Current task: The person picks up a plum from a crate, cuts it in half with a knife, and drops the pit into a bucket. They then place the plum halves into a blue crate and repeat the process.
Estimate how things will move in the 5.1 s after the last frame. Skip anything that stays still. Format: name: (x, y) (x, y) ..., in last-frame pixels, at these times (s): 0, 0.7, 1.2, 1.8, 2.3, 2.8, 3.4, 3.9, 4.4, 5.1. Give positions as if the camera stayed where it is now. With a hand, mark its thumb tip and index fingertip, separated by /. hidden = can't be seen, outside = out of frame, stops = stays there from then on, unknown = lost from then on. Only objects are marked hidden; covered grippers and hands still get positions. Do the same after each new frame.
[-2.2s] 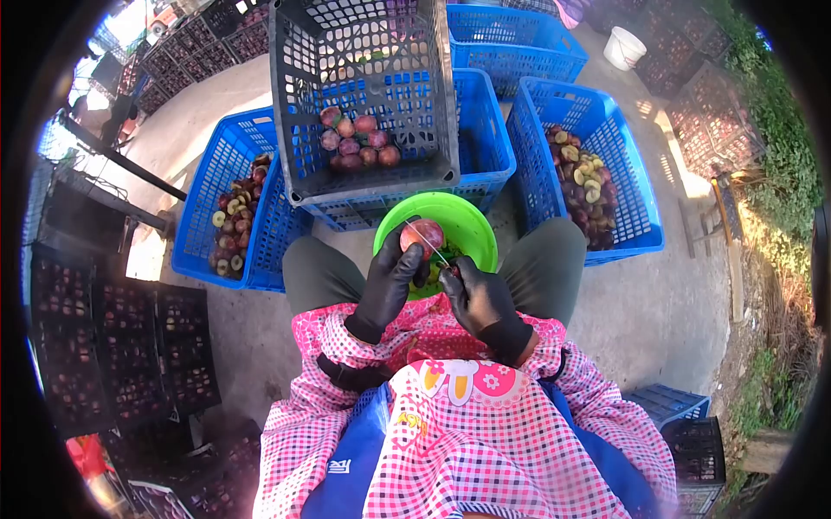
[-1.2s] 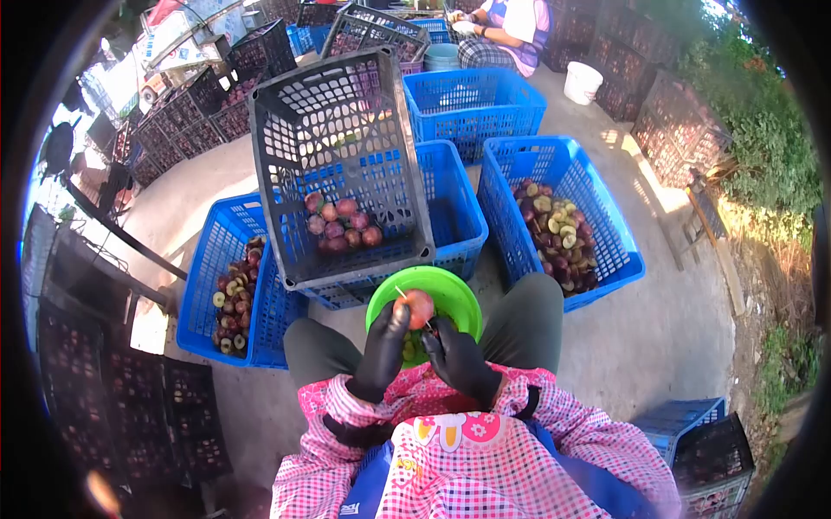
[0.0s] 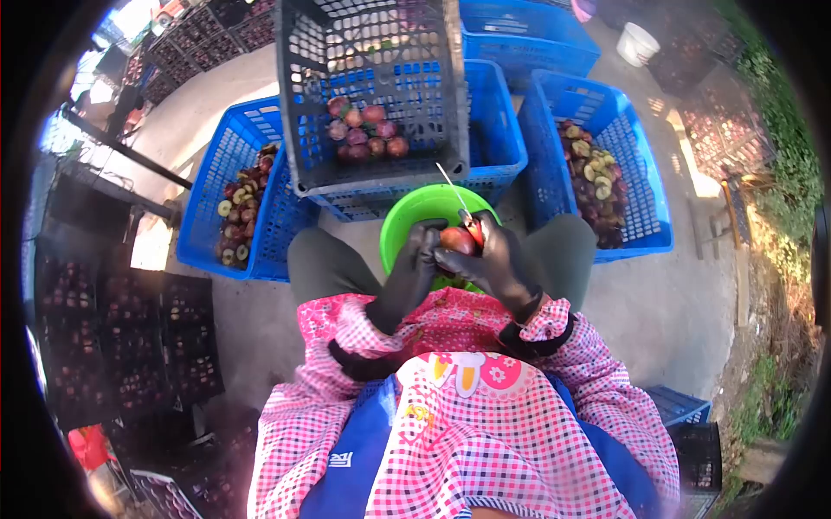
curved knife with red handle: (465, 210) (450, 219) (445, 246) (454, 211) (606, 161) (620, 187) (532, 152) (467, 218) (443, 245) (444, 245)
reddish-purple plum: (456, 243) (452, 251) (443, 270) (434, 275) (357, 251) hidden hidden hidden hidden hidden
reddish-purple plum: (374, 115) (374, 115) (374, 115) (374, 115) (374, 115) (380, 104) (422, 129) (427, 229) (428, 243) (434, 240)
left hand: (431, 230)/(453, 231) (433, 233)/(463, 247) (448, 256)/(465, 260) (411, 232)/(447, 232) (340, 215)/(365, 214) (375, 107)/(373, 100) (416, 105)/(427, 126) (402, 218)/(436, 220) (398, 225)/(436, 232) (415, 229)/(436, 249)
right hand: (438, 257)/(462, 224) (433, 275)/(453, 243) (429, 290)/(434, 257) (441, 247)/(451, 220) (588, 158)/(599, 161) (609, 192)/(614, 197) (530, 162)/(507, 168) (468, 233)/(464, 236) (444, 264)/(452, 257) (439, 260)/(452, 256)

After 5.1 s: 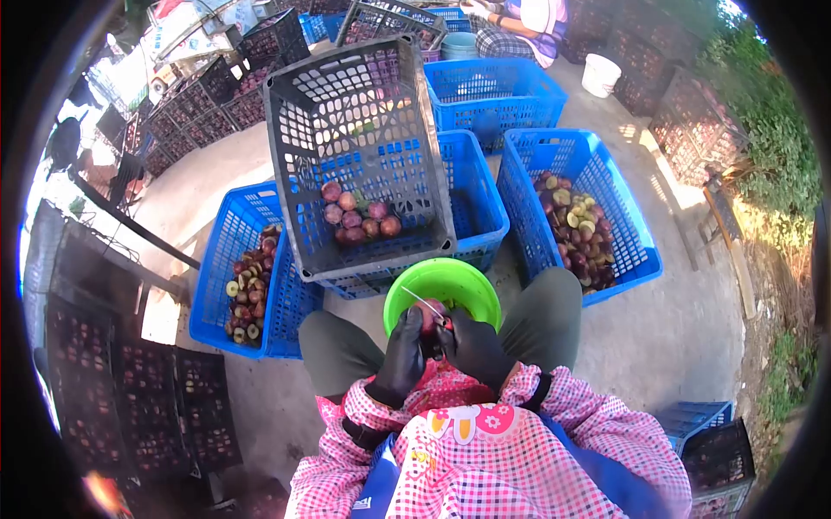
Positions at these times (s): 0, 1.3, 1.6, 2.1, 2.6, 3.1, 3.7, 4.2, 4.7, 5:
curved knife with red handle: (440, 318) (436, 323) (440, 326) (441, 322) (444, 280) (440, 307) (440, 281) (579, 195) (575, 213) (517, 209)
reddish-purple plum: (430, 315) (419, 308) (419, 308) (420, 305) (435, 311) (449, 325) (425, 332) hidden hidden hidden
reddish-purple plum: (377, 210) (377, 210) (377, 210) (377, 210) (377, 210) (377, 210) (377, 210) (377, 210) (385, 200) (391, 191)
left hand: (412, 308)/(433, 323) (398, 304)/(426, 294) (417, 314)/(420, 290) (420, 312)/(420, 290) (414, 302)/(442, 301) (435, 307)/(459, 316) (410, 309)/(443, 303) (243, 253)/(230, 251) (387, 207)/(382, 202) (386, 192)/(395, 185)
right hand: (438, 331)/(449, 326) (433, 336)/(441, 326) (437, 340)/(440, 324) (435, 336)/(441, 323) (427, 324)/(439, 292) (437, 346)/(450, 313) (435, 313)/(435, 289) (558, 203)/(570, 192) (565, 223)/(568, 222) (520, 219)/(508, 210)

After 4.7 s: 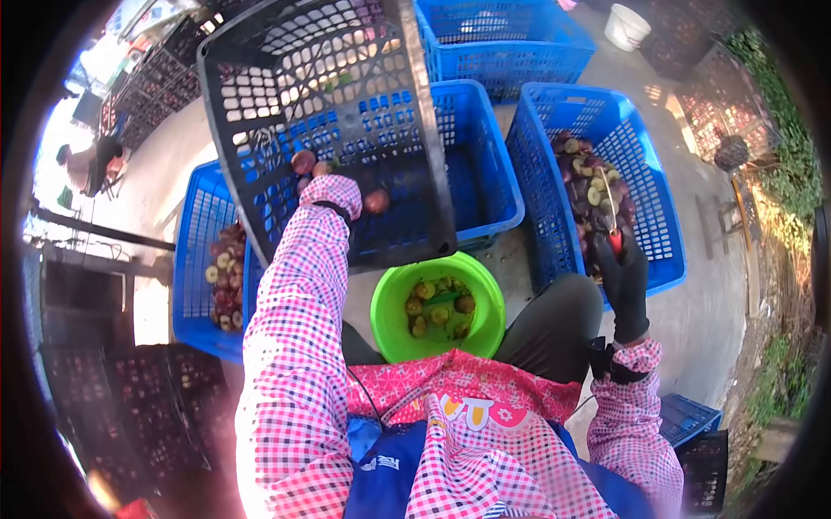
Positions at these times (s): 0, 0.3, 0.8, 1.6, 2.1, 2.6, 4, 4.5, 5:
curved knife with red handle: (614, 223) (546, 229) (432, 333) (462, 319) (450, 321) (434, 334) (447, 332) (445, 301) (477, 280)
reddish-purple plum: (363, 185) (370, 178) (409, 320) (404, 320) (408, 317) (408, 311) (403, 305) (442, 323) (413, 332)
left hand: (370, 184)/(365, 175) (362, 181)/(376, 167) (382, 311)/(418, 306) (380, 323)/(407, 294) (385, 326)/(403, 295) (394, 331)/(404, 292) (405, 318)/(408, 295) (415, 316)/(433, 311) (422, 334)/(442, 331)
right hand: (600, 237)/(603, 231) (550, 245)/(532, 226) (432, 356)/(444, 344) (471, 332)/(446, 340) (445, 343)/(449, 337) (432, 355)/(438, 351) (433, 349)/(442, 340) (424, 354)/(441, 310) (482, 306)/(456, 306)

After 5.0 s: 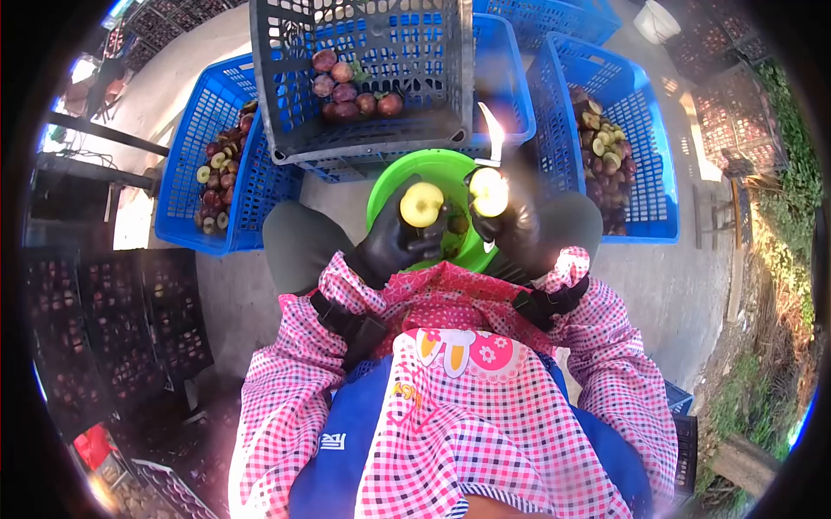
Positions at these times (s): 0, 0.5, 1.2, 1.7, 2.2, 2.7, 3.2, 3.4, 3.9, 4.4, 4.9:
curved knife with red handle: (495, 156) (631, 124) (634, 155) (470, 142) (447, 201) (464, 218) (445, 219) (444, 215) (449, 221) (449, 219) (450, 210)
reddish-purple plum: (421, 205) (247, 166) hidden hidden hidden hidden hidden hidden hidden hidden hidden
reddish-purple plum: (388, 104) (388, 104) (408, 143) (422, 172) (424, 201) (416, 189) (417, 190) (425, 193) (432, 190) (431, 188) (424, 189)
left hand: (432, 202)/(450, 209) (224, 161)/(246, 156) (369, 102)/(360, 106) (393, 147)/(433, 152) (390, 180)/(439, 191) (393, 186)/(416, 167) (399, 195)/(418, 172) (415, 200)/(426, 174) (434, 198)/(433, 167) (418, 192)/(435, 176) (433, 207)/(418, 171)
right hand: (497, 180)/(469, 182) (609, 154)/(595, 146) (623, 163)/(624, 168) (477, 161)/(458, 159) (446, 222)/(455, 214) (475, 241)/(447, 264) (445, 238)/(451, 230) (438, 235)/(446, 230) (443, 239)/(447, 229) (440, 238)/(446, 227) (448, 230)/(452, 231)

